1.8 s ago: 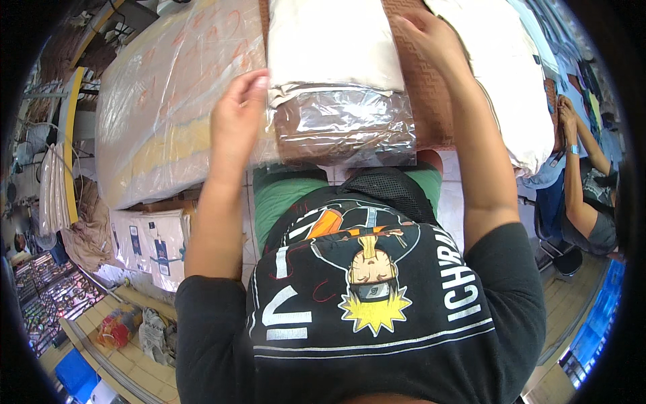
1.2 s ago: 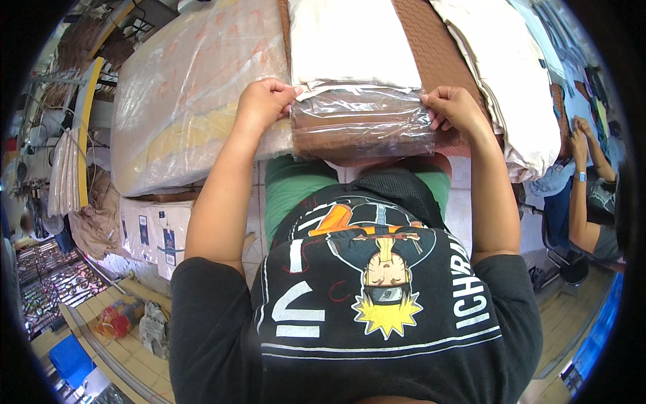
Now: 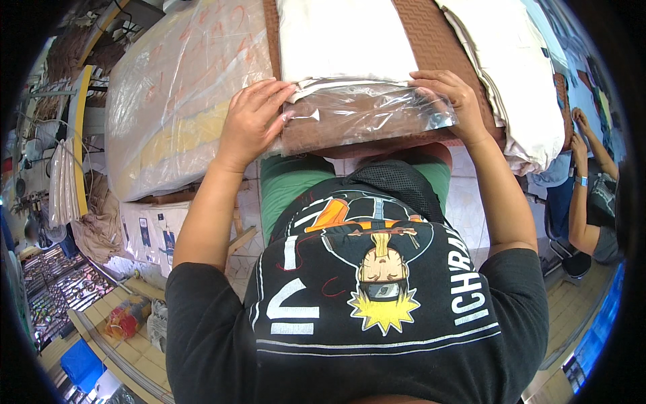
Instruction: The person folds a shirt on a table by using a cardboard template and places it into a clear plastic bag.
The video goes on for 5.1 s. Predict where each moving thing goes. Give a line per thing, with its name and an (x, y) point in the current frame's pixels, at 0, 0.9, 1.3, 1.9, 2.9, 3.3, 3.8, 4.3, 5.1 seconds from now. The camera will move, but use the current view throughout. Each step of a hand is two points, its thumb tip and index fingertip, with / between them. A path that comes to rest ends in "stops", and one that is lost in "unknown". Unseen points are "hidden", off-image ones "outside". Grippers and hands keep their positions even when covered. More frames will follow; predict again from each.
folded cream shirt in clear plastic bag: (345, 42) (344, 42) (342, 36) (341, 32) (340, 28) (340, 28) (341, 28) (345, 25) (340, 22)
left hand: (286, 116)/(294, 89) (285, 70)/(288, 76) (280, 61)/(288, 68) (278, 62)/(280, 69) (288, 45)/(286, 48) (283, 43)/(283, 46) (277, 50)/(268, 46) (373, 58)/(369, 32) (341, 13)/outside
right hand: (422, 93)/(417, 82) (413, 59)/(416, 60) (411, 54)/(416, 61) (415, 53)/(415, 60) (408, 30)/(407, 36) (406, 28)/(410, 34) (405, 33)/(401, 42) (419, 31)/(423, 27) (344, 6)/outside

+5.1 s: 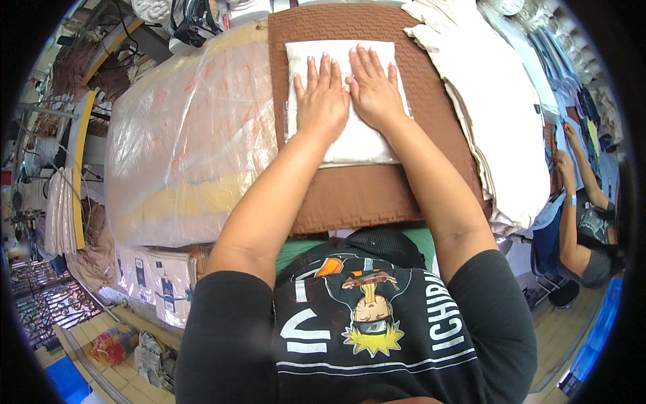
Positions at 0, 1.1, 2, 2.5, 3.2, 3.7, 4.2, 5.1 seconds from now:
folded cream shirt in clear plastic bag: (345, 99) (346, 102) (349, 95) (356, 97) (348, 98) (340, 89) (348, 61) (361, 148)
left hand: (347, 86)/(332, 61) (345, 70)/(332, 47) (331, 65)/(315, 41) (348, 87)/(333, 58) (292, 154)/(272, 130) (308, 157)/(315, 130) (239, 64)/(252, 31) (243, 73)/(246, 59)
right hand: (349, 77)/(354, 50) (343, 70)/(351, 41) (362, 49)/(372, 23) (361, 74)/(366, 48) (333, 171)/(327, 135) (407, 143)/(400, 120) (444, 79)/(443, 58) outside

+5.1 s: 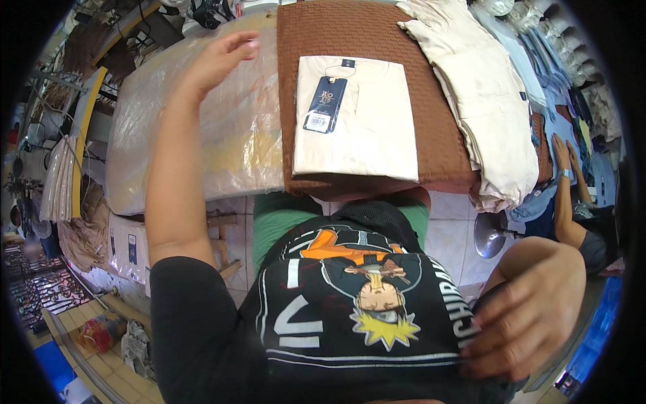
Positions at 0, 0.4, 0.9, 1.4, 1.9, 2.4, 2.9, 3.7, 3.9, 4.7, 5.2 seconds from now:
folded cream shirt in clear plastic bag: (354, 115) (355, 119) (352, 127) (356, 130) (363, 131) (364, 132) (364, 132) (361, 127) (366, 124) (357, 121) (329, 133)
left hand: (255, 44)/(257, 36) (347, 62)/(346, 51) (357, 70)/(350, 68) (360, 66)/(357, 67) (364, 71)/(360, 68) (361, 70)/(359, 67) (357, 62)/(356, 58) (324, 84)/(297, 66) (347, 93)/(319, 67) (321, 128)/(311, 120) (274, 153)/(276, 145)
right hand: (509, 365)/(495, 369) (360, 148)/(353, 120) (351, 102)/(344, 99) (326, 121)/(317, 121) (358, 101)/(354, 103) (356, 90)/(353, 93) (368, 87)/(362, 86) (395, 88)/(401, 69) (392, 91)/(399, 65) (416, 108)/(420, 95) (378, 148)/(370, 147)

